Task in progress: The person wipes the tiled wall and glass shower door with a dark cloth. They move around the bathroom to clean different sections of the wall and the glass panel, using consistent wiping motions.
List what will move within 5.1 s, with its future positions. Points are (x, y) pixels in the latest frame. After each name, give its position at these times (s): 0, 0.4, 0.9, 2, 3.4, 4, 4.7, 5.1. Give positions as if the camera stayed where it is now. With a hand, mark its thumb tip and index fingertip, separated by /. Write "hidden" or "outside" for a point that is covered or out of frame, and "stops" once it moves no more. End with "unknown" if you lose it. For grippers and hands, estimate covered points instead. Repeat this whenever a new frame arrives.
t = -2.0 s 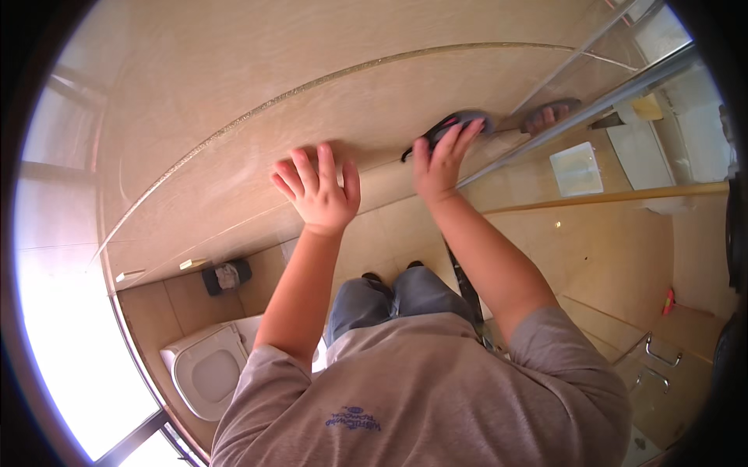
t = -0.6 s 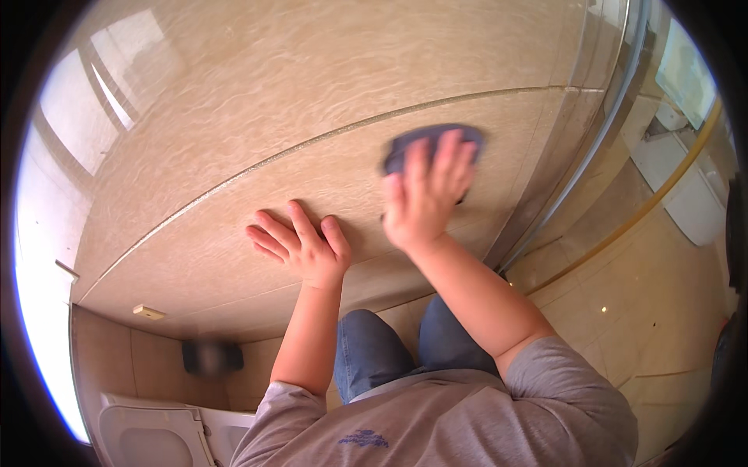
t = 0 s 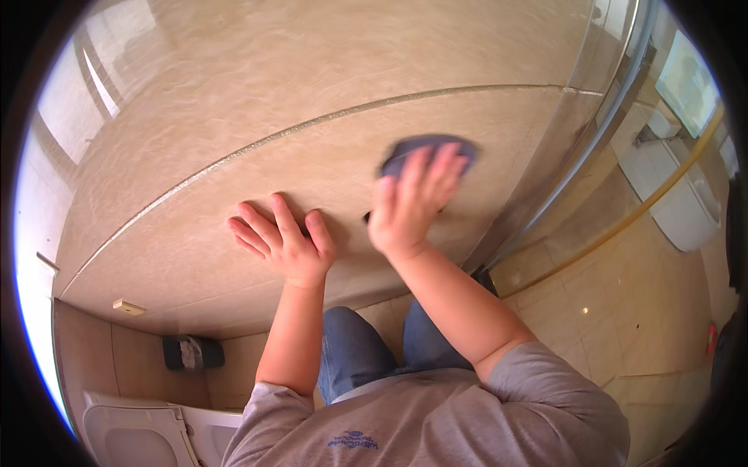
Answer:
dark grey cleaning cloth: (427, 158) (502, 154) (469, 174) (422, 230) (468, 137) (456, 137) (376, 154) (265, 209)
left hand: (309, 214)/(268, 193) (337, 226)/(299, 208) (341, 234)/(304, 217) (347, 237)/(315, 218) (250, 233)/(206, 223) (255, 236)/(210, 224) (260, 234)/(215, 222) (292, 258)/(259, 239)
right hand: (384, 181)/(420, 143) (473, 165)/(504, 136) (438, 197)/(454, 165) (407, 246)/(409, 227) (437, 150)/(482, 117) (427, 149)/(473, 117) (334, 181)/(361, 135) (272, 263)/(258, 213)

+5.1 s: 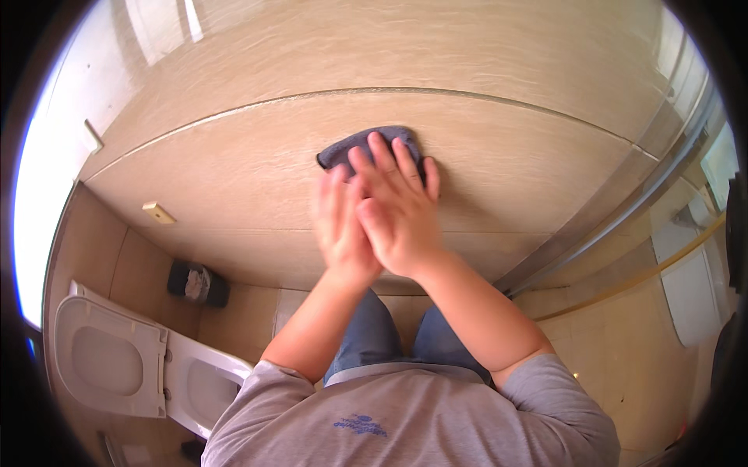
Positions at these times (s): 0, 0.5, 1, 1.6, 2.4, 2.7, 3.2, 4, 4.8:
dark grey cleaning cloth: (372, 152) (377, 150) (432, 173) (417, 183) (323, 212) (345, 214) (325, 224) (376, 235) (361, 157)
left hand: (373, 208)/(352, 177) (425, 160)/(382, 120) (461, 194)/(455, 165) (447, 203)/(433, 171) (342, 208)/(296, 200) (360, 211)/(311, 207) (337, 218)/(295, 220) (398, 236)/(367, 222) (394, 180)/(376, 144)
right hand: (360, 202)/(361, 154) (476, 176)/(493, 148) (485, 181)/(492, 151) (484, 182)/(492, 152) (444, 209)/(445, 185) (442, 210)/(444, 186) (443, 209)/(442, 186) (446, 212)/(447, 188) (423, 205)/(429, 178)

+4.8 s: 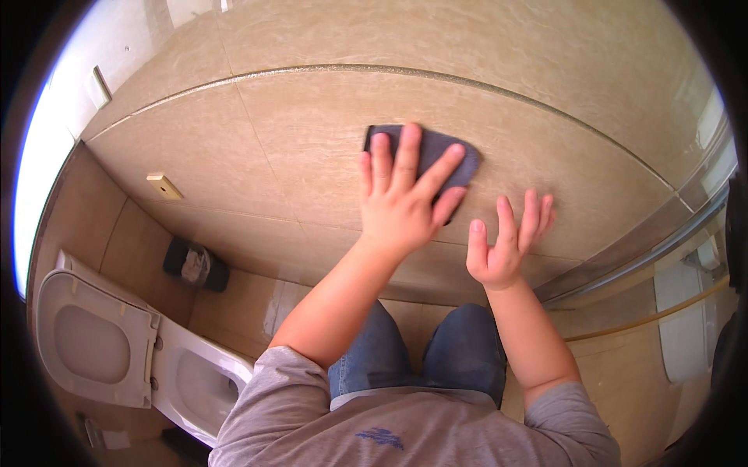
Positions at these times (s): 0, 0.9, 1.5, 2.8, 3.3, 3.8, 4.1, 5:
dark grey cleaning cloth: (423, 158) (263, 149) (269, 155) (285, 203) (312, 219) (362, 243) (330, 241) (265, 147)
left hand: (454, 190)/(443, 147) (292, 136)/(246, 121) (295, 147)/(248, 131) (297, 193)/(257, 191) (330, 213)/(286, 204) (386, 249)/(360, 229) (340, 238)/(303, 234) (293, 146)/(250, 122)
right hand: (481, 221)/(496, 194) (460, 190)/(480, 155) (462, 190)/(482, 156) (427, 200)/(433, 167) (422, 230)/(429, 204) (419, 232)/(428, 204) (419, 234)/(429, 208) (365, 189)/(377, 145)

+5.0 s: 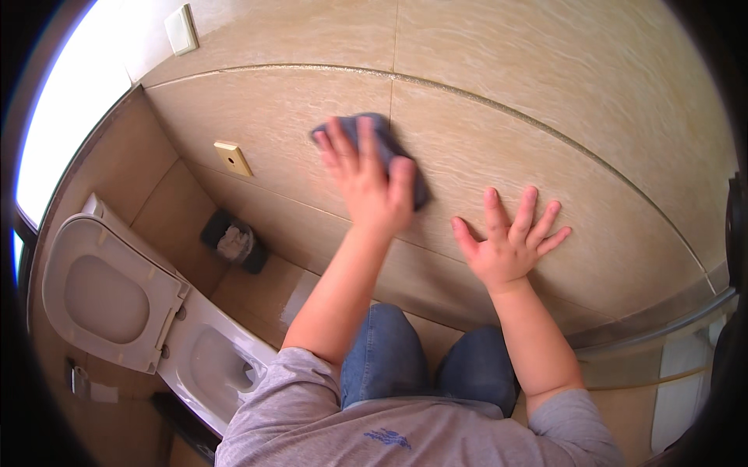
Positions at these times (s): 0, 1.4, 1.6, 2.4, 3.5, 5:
dark grey cleaning cloth: (374, 152) (406, 212) (349, 204) (408, 250) (490, 258) (114, 345)
left hand: (405, 160)/(363, 121) (424, 216)/(390, 183) (352, 196)/(317, 188) (408, 244)/(371, 240) (465, 245)/(488, 236) (98, 354)/(118, 338)
right hand: (463, 219)/(492, 184) (467, 219)/(487, 187) (472, 227)/(482, 198) (477, 262)/(501, 244) (521, 328)/(542, 305) (106, 303)/(116, 298)

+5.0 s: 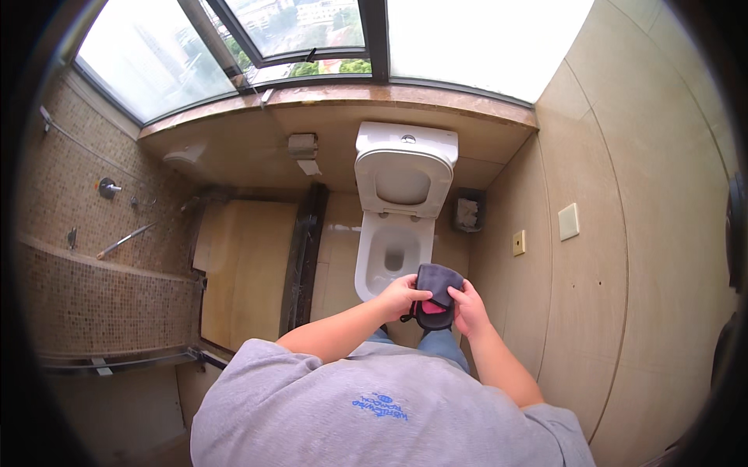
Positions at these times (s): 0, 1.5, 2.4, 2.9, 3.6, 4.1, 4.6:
dark grey cleaning cloth: (436, 293) (379, 316) (396, 302) (387, 347) (394, 323) (346, 334) (323, 348)
white toilet lid with seat: (403, 182) (397, 182) (393, 247) (397, 260) (376, 250) stops
left hand: (432, 295)/(434, 283) (377, 315)/(374, 308) (385, 302)/(385, 300) (374, 346)/(376, 343) (385, 328)/(385, 321) (340, 342)/(338, 340) (354, 426)/(356, 426)
right hand: (450, 287)/(449, 278) (421, 163)/(423, 147) (410, 302)/(403, 288) (406, 328)/(405, 312) (396, 300)/(397, 306) (340, 329)/(333, 326) (324, 350)/(317, 342)

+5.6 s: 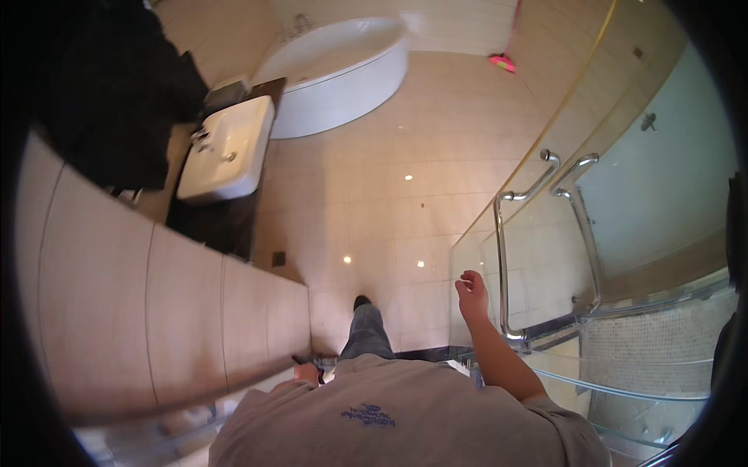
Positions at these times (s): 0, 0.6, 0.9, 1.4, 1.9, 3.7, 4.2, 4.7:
dark grey cleaning cloth: (311, 368) (331, 212) (312, 212) (425, 148) (499, 186) (414, 419) (424, 308) (478, 225)
glass door with chrome handle: (549, 257) (561, 252) (577, 255) (549, 297) (510, 333) (435, 466) (463, 448) (463, 448)
left hand: (313, 366)/(309, 368) (332, 216)/(330, 214) (314, 212)/(309, 212) (421, 149)/(421, 147) (490, 178)/(497, 186) (421, 411)/(426, 418) (428, 304)/(432, 309) (476, 215)/(484, 225)
right hand: (458, 282)/(465, 274) (488, 214)/(502, 221) (492, 208)/(493, 224) (489, 212)/(487, 227) (467, 220)/(471, 239) (350, 433)/(345, 437) (382, 381)/(363, 399) (478, 225)/(485, 239)

